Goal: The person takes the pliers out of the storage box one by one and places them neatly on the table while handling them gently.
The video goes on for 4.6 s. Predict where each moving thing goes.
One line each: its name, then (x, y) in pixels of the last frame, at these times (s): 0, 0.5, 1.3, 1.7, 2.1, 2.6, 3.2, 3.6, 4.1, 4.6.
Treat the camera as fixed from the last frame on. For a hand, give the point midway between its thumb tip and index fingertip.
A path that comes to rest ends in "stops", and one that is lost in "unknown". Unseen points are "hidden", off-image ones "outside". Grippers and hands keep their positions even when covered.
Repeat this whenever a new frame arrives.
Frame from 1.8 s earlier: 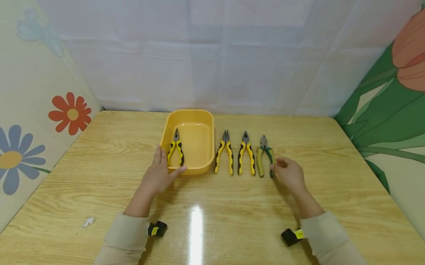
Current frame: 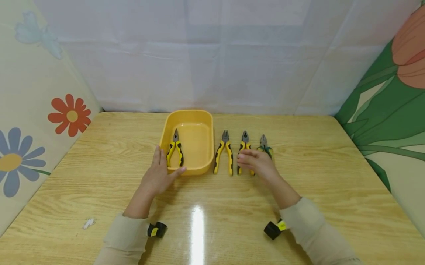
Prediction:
right hand: (242, 154) (231, 153) (217, 154) (209, 151) (206, 151) (201, 150) (193, 150) (192, 149) (189, 149) (183, 150)

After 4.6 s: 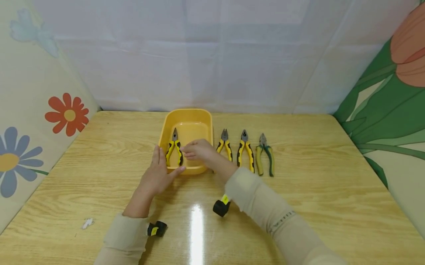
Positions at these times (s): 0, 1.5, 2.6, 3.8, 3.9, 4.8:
yellow and black long-nose pliers: (175, 146) (175, 146) (175, 146) (175, 147) (176, 146) (179, 138)
right hand: (183, 149) (179, 153) (179, 155) (178, 157) (179, 155) (184, 148)

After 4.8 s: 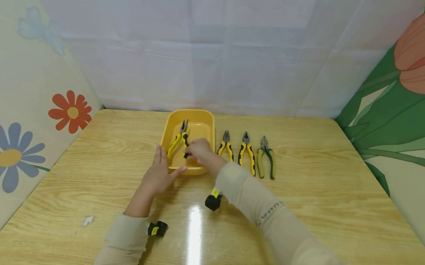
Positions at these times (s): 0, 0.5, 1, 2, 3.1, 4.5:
yellow and black long-nose pliers: (181, 138) (184, 136) (186, 136) (193, 138) (210, 138) (236, 148)
right hand: (186, 149) (190, 147) (193, 147) (202, 149) (220, 149) (249, 160)

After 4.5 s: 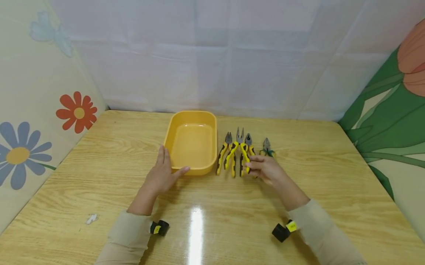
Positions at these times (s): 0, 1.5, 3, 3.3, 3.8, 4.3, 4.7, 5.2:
yellow and black long-nose pliers: (238, 149) (265, 154) (283, 158) (287, 159) (291, 161) stops
right hand: (251, 161) (276, 167) (293, 171) (300, 172) (305, 175) (304, 176) stops

